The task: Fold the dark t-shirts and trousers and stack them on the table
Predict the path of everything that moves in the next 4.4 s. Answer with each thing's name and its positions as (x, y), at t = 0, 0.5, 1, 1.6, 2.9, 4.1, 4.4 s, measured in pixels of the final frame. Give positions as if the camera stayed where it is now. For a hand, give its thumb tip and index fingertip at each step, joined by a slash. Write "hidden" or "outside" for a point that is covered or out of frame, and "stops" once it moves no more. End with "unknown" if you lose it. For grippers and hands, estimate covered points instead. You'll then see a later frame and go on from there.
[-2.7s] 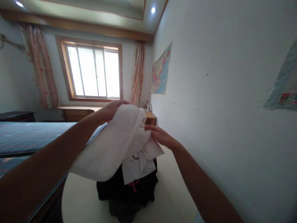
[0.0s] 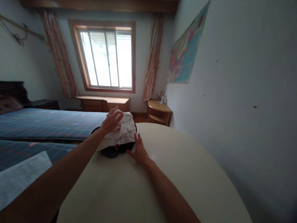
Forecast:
white t-shirt: (120, 131) (115, 132) (115, 132) (115, 132) (115, 132) (123, 138) (135, 162)
pile of dark and light clothes: (116, 144) (108, 148) stops
left hand: (122, 114)/(122, 113) (154, 158)/(154, 147) (154, 167)/(154, 156) (155, 167)/(154, 157) (144, 142)/(144, 135) (150, 146)/(156, 133) (166, 171)/(176, 158)
right hand: (127, 152)/(135, 134) (157, 158)/(160, 150) (162, 167)/(165, 155) (161, 165)/(165, 156) (161, 166)/(164, 155) (162, 163)/(168, 147) (168, 162)/(167, 157)

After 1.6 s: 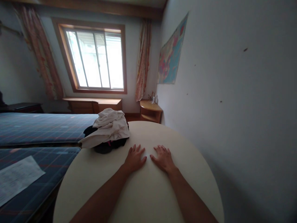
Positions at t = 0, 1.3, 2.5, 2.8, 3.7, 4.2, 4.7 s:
white t-shirt: (108, 128) (108, 128) (115, 130) (127, 152) (142, 159) (145, 161) (141, 160)
left hand: (146, 158)/(145, 149) (135, 135)/(135, 130) (139, 136)/(144, 124) (154, 156)/(161, 145) (134, 147)/(134, 146) (139, 150)/(139, 155) (130, 145)/(128, 142)
right hand: (151, 155)/(155, 148) (151, 156)/(154, 147) (152, 152)/(157, 139) (156, 150)/(156, 146) (159, 145)/(160, 137) (165, 148)/(164, 144) (157, 154)/(157, 153)

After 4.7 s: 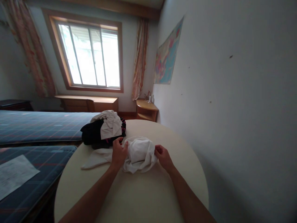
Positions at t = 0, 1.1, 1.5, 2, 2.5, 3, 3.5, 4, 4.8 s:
white t-shirt: (138, 155) (139, 157) (139, 156) (137, 156) (138, 158) (141, 164) (147, 161) (145, 160) (142, 154)
left hand: (128, 141)/(125, 139) (132, 141)/(130, 136) (128, 140)/(130, 137) (125, 140)/(128, 139) (126, 143)/(127, 141) (139, 153)/(142, 150) (142, 155)/(142, 147) (136, 147)/(134, 139) (131, 143)/(129, 140)
right hand: (153, 148)/(153, 148) (157, 145)/(156, 148) (168, 141)/(166, 140) (153, 151)/(154, 150) (171, 142)/(171, 142) (155, 151)/(154, 143) (175, 140)/(174, 140) (163, 146)/(166, 140) (169, 143)/(170, 139)

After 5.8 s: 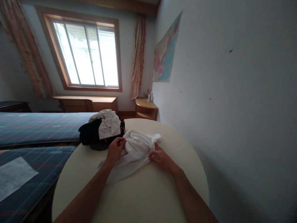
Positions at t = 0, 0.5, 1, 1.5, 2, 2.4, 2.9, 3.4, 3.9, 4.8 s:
white t-shirt: (137, 154) (137, 153) (143, 158) (148, 152) (148, 152) (149, 148) (148, 144) (155, 151) (153, 152) (144, 148)
left hand: (126, 140)/(125, 140) (125, 141)/(124, 141) (121, 139)/(121, 140) (132, 151)/(135, 141) (136, 160)/(139, 148) (135, 159)/(141, 152) (131, 152)/(136, 145) (124, 141)/(125, 140) (140, 160)/(142, 155) (124, 143)/(125, 142)
right hand: (150, 158)/(150, 157) (150, 161)/(149, 157) (166, 143)/(164, 143) (166, 143)/(169, 137) (161, 145)/(161, 145) (159, 149)/(157, 147) (159, 144)/(158, 144) (186, 138)/(185, 139) (173, 143)/(171, 139) (161, 152)/(157, 147)

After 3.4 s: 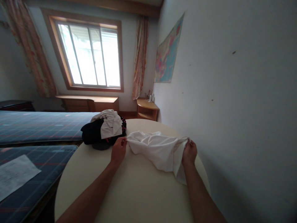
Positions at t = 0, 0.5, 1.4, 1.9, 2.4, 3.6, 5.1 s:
white t-shirt: (157, 152) (154, 153) (146, 148) (143, 147) (144, 146) (143, 171) (147, 176)
left hand: (126, 141)/(127, 140) (142, 160)/(144, 155) (126, 142)/(127, 141) (140, 162)/(143, 162) (136, 147)/(136, 151) (140, 162)/(142, 151) (135, 153)/(137, 145)
right hand: (188, 139)/(186, 140) (175, 144)/(173, 140) (163, 153)/(159, 148) (160, 155)/(160, 154) (163, 145)/(163, 146) (160, 152)/(161, 146) (158, 153)/(159, 148)

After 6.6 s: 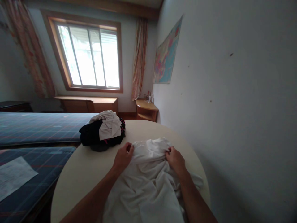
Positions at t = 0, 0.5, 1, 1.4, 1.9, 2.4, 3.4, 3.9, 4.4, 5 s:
white t-shirt: (147, 180) (145, 180) (141, 176) (148, 177) (149, 173) (150, 175) (147, 178) (147, 182) (144, 179) (144, 177)
left hand: (132, 146)/(133, 148) (135, 152)/(132, 142) (113, 138)/(110, 131) (141, 165)/(138, 153) (142, 151)/(141, 147) (144, 152)/(142, 145) (140, 158)/(140, 149) (140, 169)/(138, 161) (133, 143)/(133, 139) (130, 137)/(130, 137)
right hand: (168, 152)/(168, 150) (159, 152)/(157, 146) (161, 156)/(165, 148) (161, 154)/(166, 146) (160, 149)/(166, 142) (161, 151)/(166, 145) (158, 152)/(164, 146) (159, 160)/(166, 162) (162, 147)/(162, 150) (158, 149)/(157, 149)

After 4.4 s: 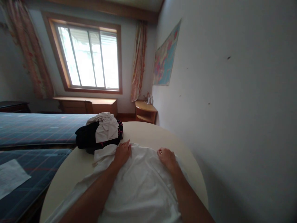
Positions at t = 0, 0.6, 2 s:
left hand: (130, 146)/(130, 141) (126, 140)/(127, 140) (132, 150)/(130, 143)

